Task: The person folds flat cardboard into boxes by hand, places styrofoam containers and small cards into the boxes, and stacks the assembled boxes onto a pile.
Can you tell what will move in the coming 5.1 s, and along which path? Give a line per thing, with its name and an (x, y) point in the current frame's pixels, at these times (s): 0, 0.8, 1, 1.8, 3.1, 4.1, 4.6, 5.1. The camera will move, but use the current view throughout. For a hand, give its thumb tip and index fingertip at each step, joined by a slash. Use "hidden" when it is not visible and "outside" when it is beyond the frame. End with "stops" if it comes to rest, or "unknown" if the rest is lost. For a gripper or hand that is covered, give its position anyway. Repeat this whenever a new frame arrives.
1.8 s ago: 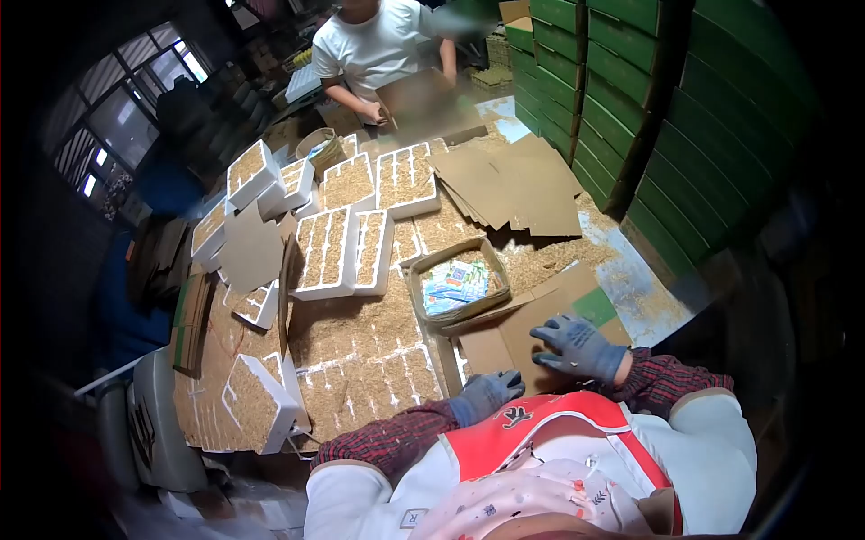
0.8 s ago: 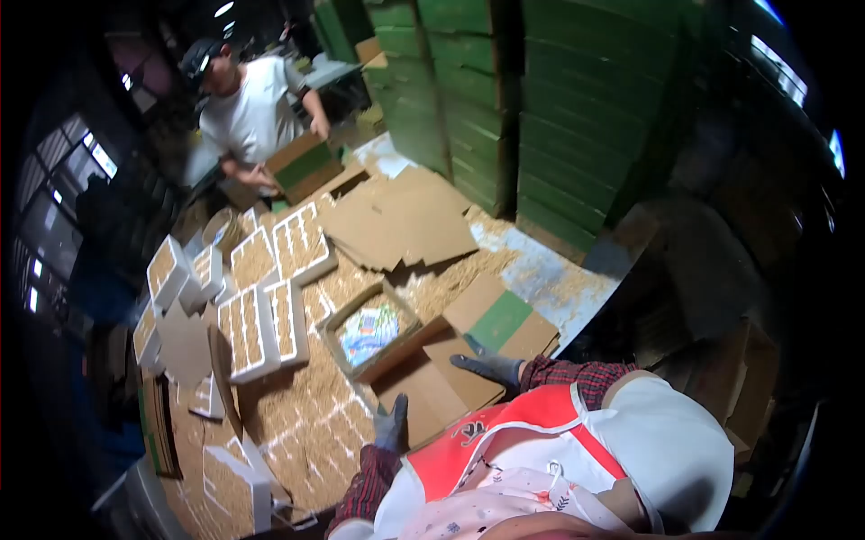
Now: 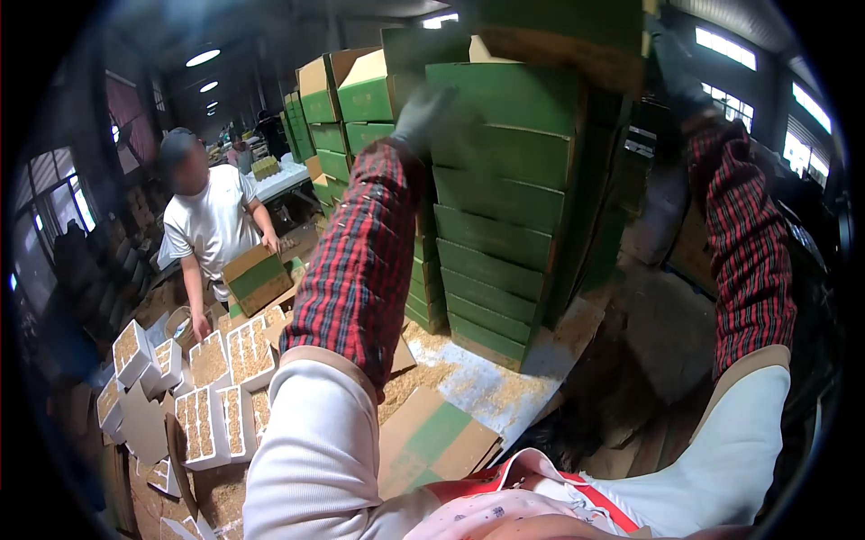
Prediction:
green and brown cardboard box: (554, 34) hidden hidden hidden hidden (437, 72) stops
stack of green boxes: (503, 216) (503, 216) (486, 214) (470, 239) (440, 240) stops
green and brown cardboard box: (430, 443) (430, 443) (430, 443) (430, 443) (393, 450) (306, 491) (339, 497) (317, 497)
left hand: (452, 95)/(435, 87) (494, 250)/(452, 212) (498, 355)/(442, 315) (499, 329)/(453, 312) (382, 481)/(358, 475) (333, 516)/(330, 487) (381, 483)/(375, 466) (310, 511)/(306, 481)
right hand: (604, 86)/(625, 53) (605, 149)/(612, 122) (595, 151)/(601, 126) (530, 218)/(536, 192) (465, 401)/(465, 378) (358, 427)/(367, 399) (434, 486)/(398, 462) (413, 432)/(393, 423)

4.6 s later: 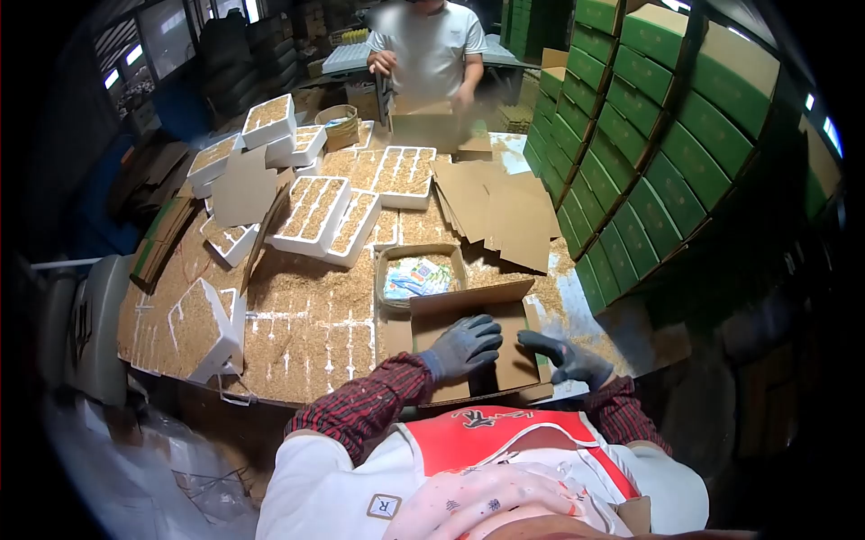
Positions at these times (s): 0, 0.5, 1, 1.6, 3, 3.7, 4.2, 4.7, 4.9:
green and brown cardboard box: (476, 344) (463, 332) (459, 364) (459, 363) (404, 341) (410, 335) (431, 360) (457, 361) (571, 350)
filled styrofoam tray: (345, 358) (345, 358) (345, 358) (327, 363) (416, 363) (416, 363) hidden hidden hidden
brown cardboard sheet: hidden hidden hidden hidden hidden (357, 239) (433, 368) (459, 373) (569, 367)
left hand: (488, 354)/(493, 336) (407, 344)/(422, 313) (349, 400)/(333, 394) (321, 408)/(331, 397) (333, 316)/(322, 301) (321, 306)/(333, 284) (390, 357)/(389, 346) (407, 361)/(399, 358) (455, 373)/(451, 351)
right hand: (538, 385)/(520, 344) (558, 325)/(533, 308) (492, 312)/(500, 315) (493, 311)/(501, 317) (438, 254)/(439, 248) (455, 310)/(465, 277) (458, 352)/(461, 335) (500, 349)/(508, 334) (598, 369)/(595, 360)

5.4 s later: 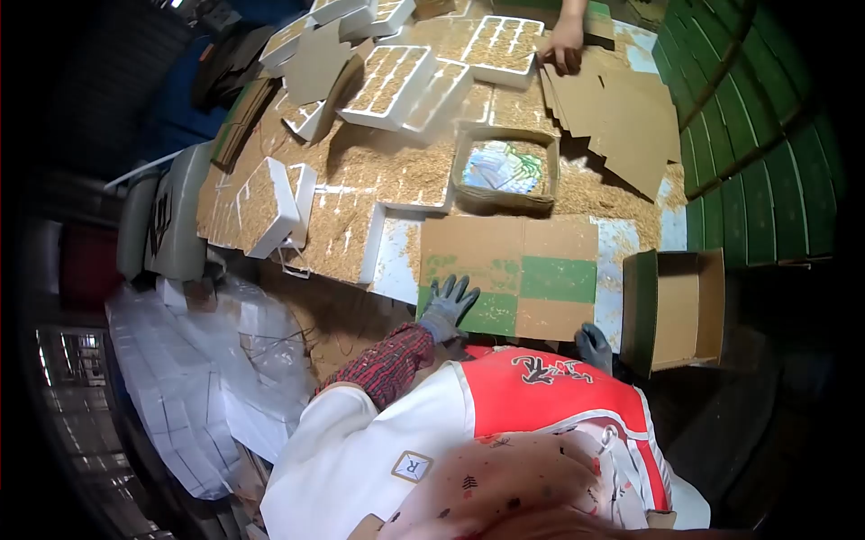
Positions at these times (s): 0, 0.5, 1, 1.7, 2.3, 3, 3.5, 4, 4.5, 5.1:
green and brown cardboard box: (508, 277) (504, 255) (506, 263) (493, 263) (468, 238) (454, 272) (493, 260) (507, 274) (518, 271) (453, 259)
filled styrofoam tray: (265, 207) (265, 207) (265, 207) (265, 207) (265, 207) (262, 218) (393, 258) (397, 247) (410, 242) (455, 260)
left hand: (466, 330)/(469, 280) (374, 234)/(405, 239) (428, 309)/(459, 274) (503, 282)/(507, 261) (402, 222)/(409, 210) (265, 257)/(268, 249) (319, 248)/(332, 233) (342, 199)/(355, 189) (350, 191)/(365, 185) (413, 227)/(410, 212)
right hand: (582, 334)/(596, 317) (595, 257)/(619, 249) (530, 225)/(582, 210) (542, 345)/(562, 278) (522, 233)/(512, 204) (487, 227)/(496, 226) (486, 202)/(496, 204) (516, 207)/(511, 215) (520, 200)/(513, 209) (517, 179)/(515, 194)

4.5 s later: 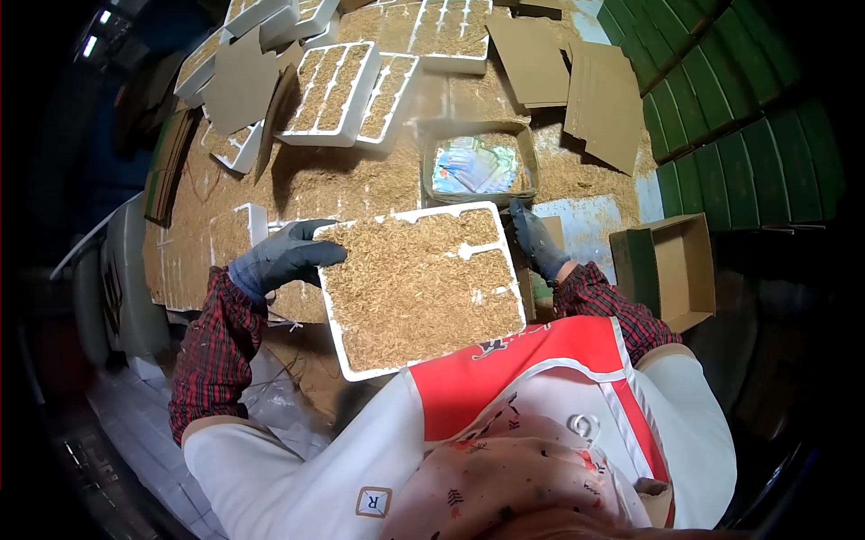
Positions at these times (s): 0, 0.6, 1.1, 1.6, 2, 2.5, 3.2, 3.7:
green and brown cardboard box: (522, 277) (455, 282) (455, 284) (455, 284) (455, 284) (455, 284) (468, 293) (536, 292)
filled styrofoam tray: (419, 288) (459, 284) (461, 286) (464, 289) (450, 288) (450, 288) hidden hidden
small printed card: hidden hidden (460, 156) (455, 197) (462, 287) (452, 296) hidden hidden
brown cardboard sheet: hidden hidden hidden hidden (273, 120) (231, 122) (473, 304) (552, 320)
left hand: (339, 248)/(346, 231) (411, 264)/(396, 242) (457, 323)/(460, 273) (454, 309)/(462, 267) (274, 170)/(251, 144) (221, 168)/(209, 152) (363, 279)/(372, 265) (464, 253)/(469, 240)
right hand: (515, 206)/(504, 214) (511, 186)/(508, 200) (461, 157)/(462, 156) (462, 204)/(460, 196) (482, 311)/(490, 272) (471, 286)/(484, 256) (543, 246)/(547, 229) (600, 311)/(623, 279)

